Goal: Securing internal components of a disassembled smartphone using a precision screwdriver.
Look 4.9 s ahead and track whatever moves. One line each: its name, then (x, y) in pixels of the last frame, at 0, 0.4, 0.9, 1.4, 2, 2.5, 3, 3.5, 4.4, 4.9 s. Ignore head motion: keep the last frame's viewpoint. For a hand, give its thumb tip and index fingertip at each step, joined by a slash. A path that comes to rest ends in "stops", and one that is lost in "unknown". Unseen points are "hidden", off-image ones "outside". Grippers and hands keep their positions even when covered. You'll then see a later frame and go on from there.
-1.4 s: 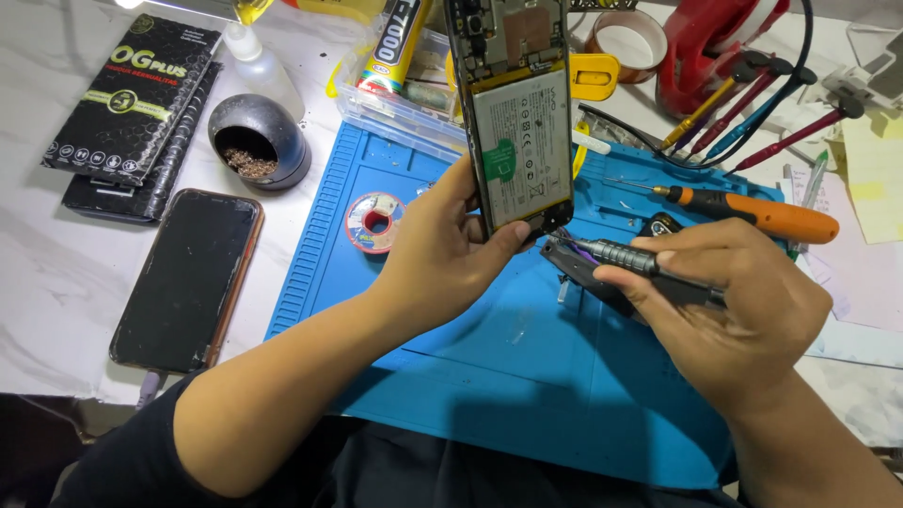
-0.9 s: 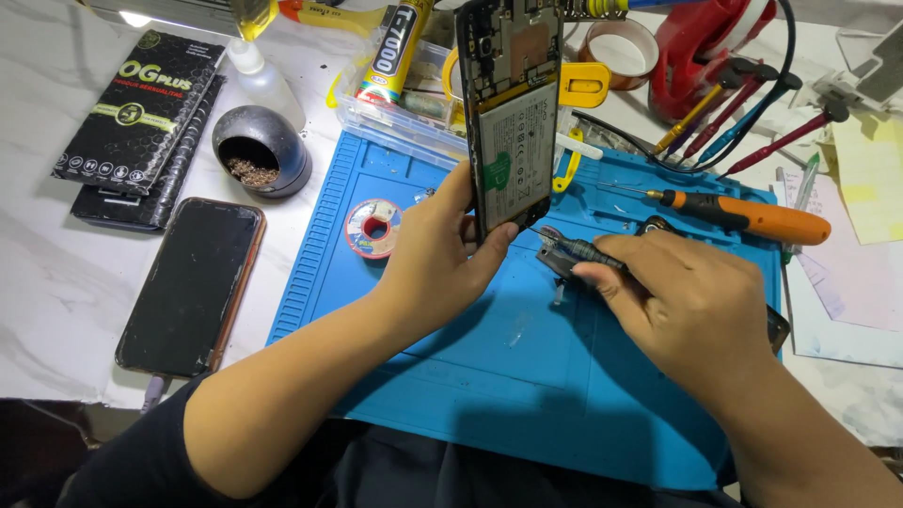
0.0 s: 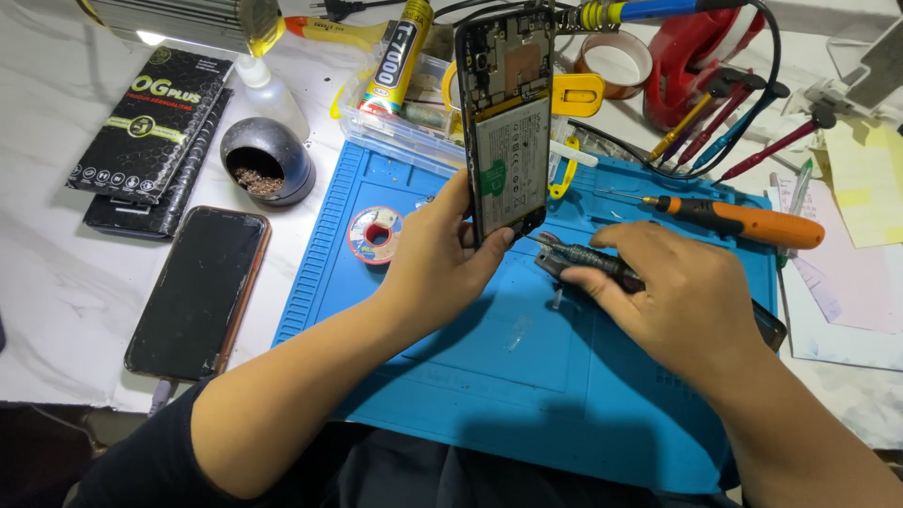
left hand: (506, 231)/(498, 171) (503, 229)/(494, 170) (501, 227)/(492, 169) (501, 225)/(491, 167) (499, 225)/(492, 162) (494, 218)/(491, 163) (493, 215)/(487, 149) (494, 213)/(480, 145) (494, 220)/(487, 156) (494, 220)/(487, 159)
right hand: (570, 276)/(595, 243) (580, 261)/(591, 250) (576, 265)/(588, 249) (573, 267)/(587, 249) (572, 269)/(585, 244) (572, 265)/(582, 234) (575, 265)/(580, 240) (573, 271)/(579, 237) (575, 260)/(579, 246) (573, 266)/(575, 246)

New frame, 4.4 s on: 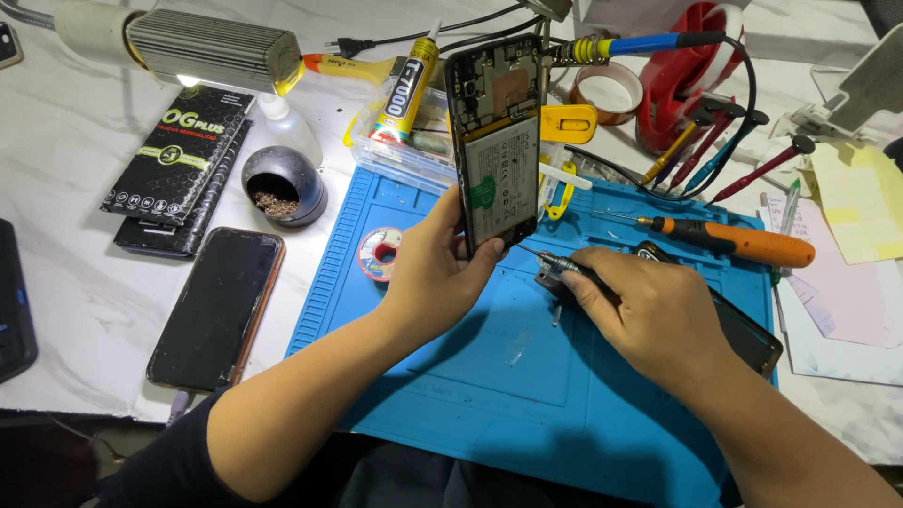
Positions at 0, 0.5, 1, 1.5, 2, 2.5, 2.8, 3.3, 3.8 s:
left hand: (493, 236)/(485, 177) (492, 236)/(485, 180) (492, 238)/(488, 181) (492, 238)/(485, 180) (492, 239)/(488, 184) (491, 213)/(486, 175) (507, 222)/(504, 203) (503, 218)/(512, 210) (527, 285)/(542, 205)
right hand: (569, 274)/(573, 260) (568, 279)/(569, 261) (566, 276)/(574, 261) (566, 279)/(567, 256) (568, 277)/(572, 266) (533, 329)/(539, 310) (522, 343)/(526, 325) (579, 264)/(563, 287) (581, 271)/(554, 268)

